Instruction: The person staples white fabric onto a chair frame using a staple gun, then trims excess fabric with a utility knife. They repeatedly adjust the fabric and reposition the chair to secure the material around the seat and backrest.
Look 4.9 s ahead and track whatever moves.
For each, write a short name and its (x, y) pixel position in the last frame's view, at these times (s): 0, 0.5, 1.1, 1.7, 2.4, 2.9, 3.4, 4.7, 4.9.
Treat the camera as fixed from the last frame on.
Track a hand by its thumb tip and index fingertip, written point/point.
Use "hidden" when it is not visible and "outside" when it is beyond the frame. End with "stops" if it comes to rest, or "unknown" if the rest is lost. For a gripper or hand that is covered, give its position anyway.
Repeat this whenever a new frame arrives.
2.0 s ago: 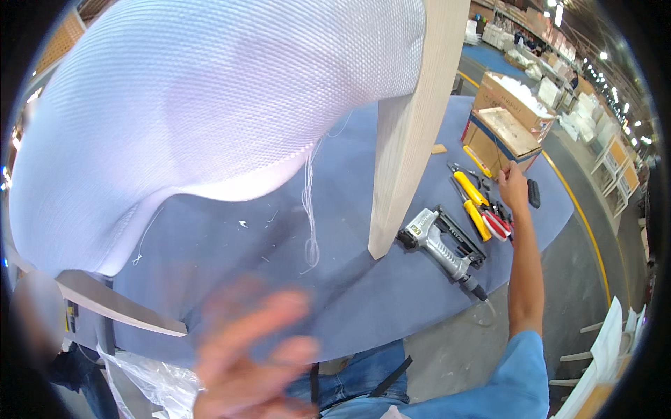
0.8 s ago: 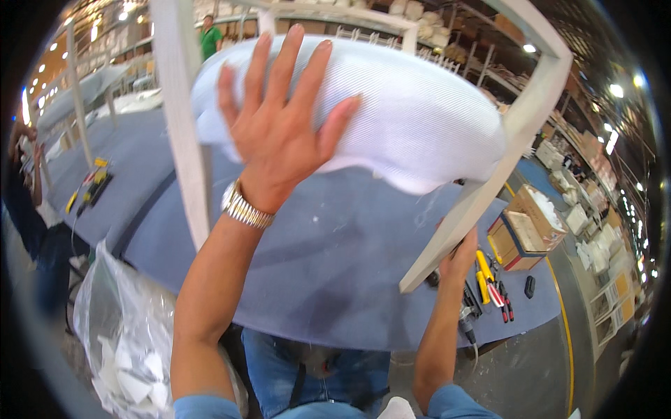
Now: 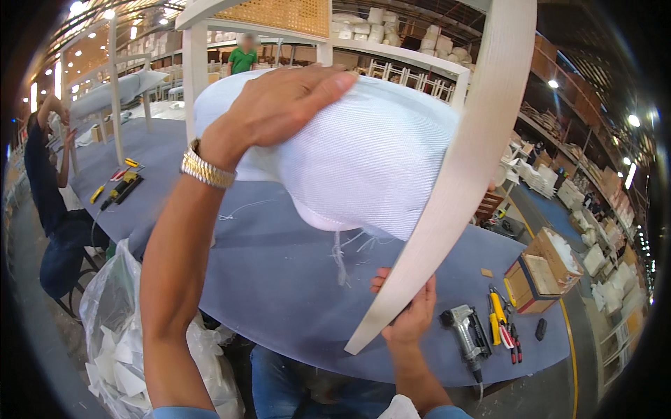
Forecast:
white wooden armchair with fabric seat and cane back: (346, 147) (308, 138) (308, 152) (316, 179) (334, 184) (333, 173) (333, 161) (530, 225) (530, 225)
thin dark metal tucking tool: hidden hidden hidden (356, 276) (336, 247) (343, 230) (350, 218) (442, 356) (439, 333)
left hand: (345, 80)/(345, 78) (429, 137)/(424, 102) (369, 202)/(428, 218) (384, 209)/(445, 235) (399, 210)/(442, 237) (384, 214)/(441, 240) (395, 207)/(441, 233) (429, 266)/(426, 239) (459, 166)/(477, 117)
right hand: (423, 274)/(410, 275) (418, 273)/(406, 271) (559, 297)/(554, 248) (391, 228)/(393, 223) (374, 199)/(401, 203) (386, 194)/(392, 196) (384, 197)/(392, 189) (420, 373)/(431, 346) (425, 349)/(423, 327)

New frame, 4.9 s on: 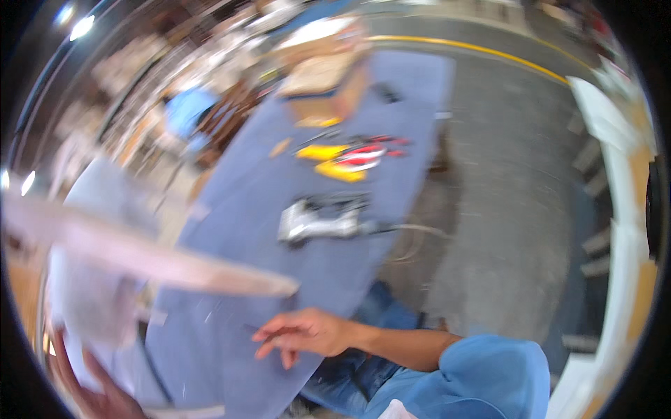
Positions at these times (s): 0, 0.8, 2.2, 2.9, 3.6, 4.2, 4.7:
white wooden armchair with fabric seat and cane back: (100, 257) (113, 293) (104, 253) (96, 304) (106, 296) (83, 285) (82, 294)
thin dark metal tucking tool: (257, 330) (161, 306) (325, 189) (307, 213) (280, 251) hidden hidden
left hand: (77, 338)/(45, 317) (119, 272)/(66, 226) (129, 271)/(60, 244) (195, 312)/(148, 287) unknown
right hand: (278, 340)/(254, 331) (147, 290)/(142, 308) (327, 191)/(329, 188) (176, 258)/(177, 217) (176, 250)/(180, 223) (269, 205)/(261, 197) (264, 162)/(268, 140)

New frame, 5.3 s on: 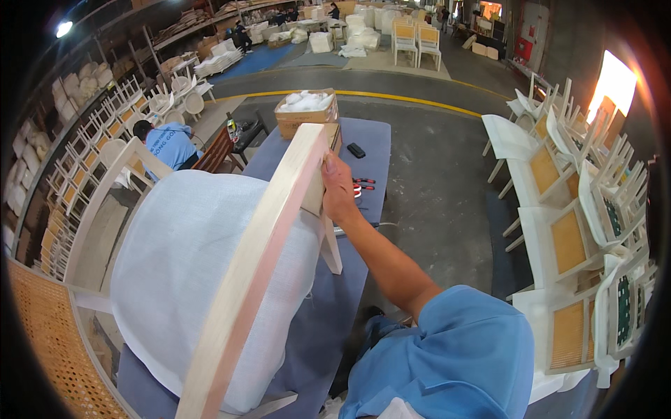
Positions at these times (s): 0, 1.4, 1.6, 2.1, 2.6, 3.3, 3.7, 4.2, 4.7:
white wooden armchair with fabric seat and cane back: (215, 278) (205, 253) (195, 267) (202, 266) (188, 292) (198, 308) (188, 322) (224, 300) (198, 285)
right hand: (322, 159)/(301, 149) (252, 113)/(216, 123) (216, 91)/(187, 111) (211, 71)/(181, 58) (176, 134)/(164, 122) (176, 265)/(156, 275) (203, 244)/(164, 238) (389, 181)/(381, 187) (239, 208)/(234, 254)

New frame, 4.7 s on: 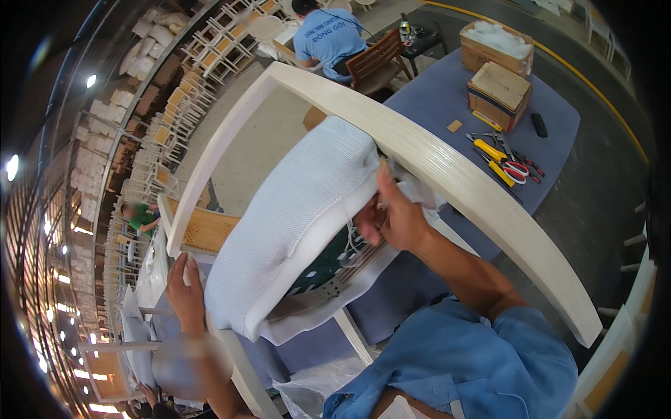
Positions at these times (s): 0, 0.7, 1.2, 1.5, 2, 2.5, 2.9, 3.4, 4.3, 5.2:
white wooden armchair with fabric seat and cane back: (299, 225) (302, 224) (306, 223) (331, 220) (338, 229) (327, 236) (326, 239) (324, 242) (305, 229) (322, 228)
silver pneumatic staple gun: (480, 206) (480, 206) (480, 206) (480, 206) (477, 206) (467, 237) (434, 239) (409, 219) (410, 205) (386, 241)
left hand: (191, 264)/(183, 255) (344, 157)/(323, 122) (342, 158)/(305, 121) (338, 173)/(306, 119) (328, 181)/(297, 121) (359, 175)/(313, 116) (356, 167)/(313, 111) (339, 176)/(314, 116) (282, 119)/(278, 109) (328, 198)/(307, 124)
right hand: (381, 166)/(353, 215) (358, 175)/(347, 164) (356, 178)/(351, 157) (381, 171)/(360, 165) (475, 221)/(477, 202) (465, 255)/(470, 239) (409, 270)/(414, 223) (396, 248)/(404, 195) (393, 228)/(400, 201) (376, 268)/(383, 212)

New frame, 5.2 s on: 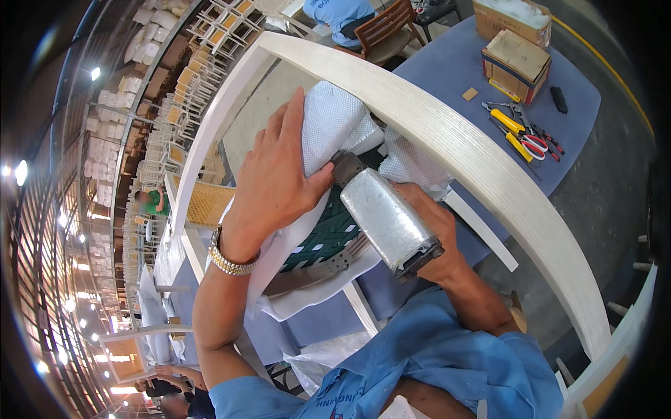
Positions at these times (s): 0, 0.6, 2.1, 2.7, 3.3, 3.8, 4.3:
white wooden armchair with fabric seat and cane back: (320, 199) (317, 206) (325, 203) (296, 208) (315, 207) (318, 204) (314, 199)
silver pneumatic staple gun: (385, 215) (371, 228) (363, 234) (385, 211) (382, 214) (347, 253) (349, 253)
left hand: (325, 168)/(297, 90) (323, 179)/(309, 99) (314, 173)/(293, 96) (282, 199)/(282, 114) (320, 183)/(284, 110) (307, 189)/(282, 110) (317, 235)/(320, 155)
right hand: (376, 244)/(381, 182) (373, 247)/(371, 190) (366, 248)/(370, 194) (376, 233)/(387, 189) (375, 232)/(386, 187) (354, 266)/(358, 209) (356, 253)/(360, 214)

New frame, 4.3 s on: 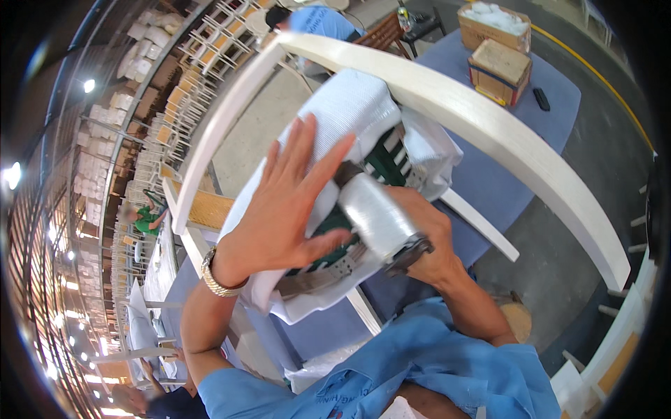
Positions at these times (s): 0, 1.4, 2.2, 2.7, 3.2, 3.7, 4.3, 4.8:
white wooden armchair with fabric seat and cane back: (330, 183) (333, 183) (309, 198) (322, 190) (327, 181) (314, 182) (307, 188) (317, 187)
silver pneumatic staple gun: (380, 218) (366, 240) (391, 206) (372, 244) (375, 234) (456, 166) (445, 155) (419, 228)
left hand: (335, 218)/(342, 131) (308, 194)/(295, 109) (295, 156)/(295, 124) (308, 203)/(281, 129) (320, 225)/(303, 141) (320, 64)/(330, 63) (262, 61)/(285, 64) (319, 226)/(275, 161)
right hand: (375, 235)/(379, 191) (361, 259)/(359, 208) (383, 225)/(386, 190) (362, 266)/(361, 217) (369, 251)/(368, 214) (441, 188)/(441, 190) (434, 182)/(429, 162) (430, 247)/(431, 222)

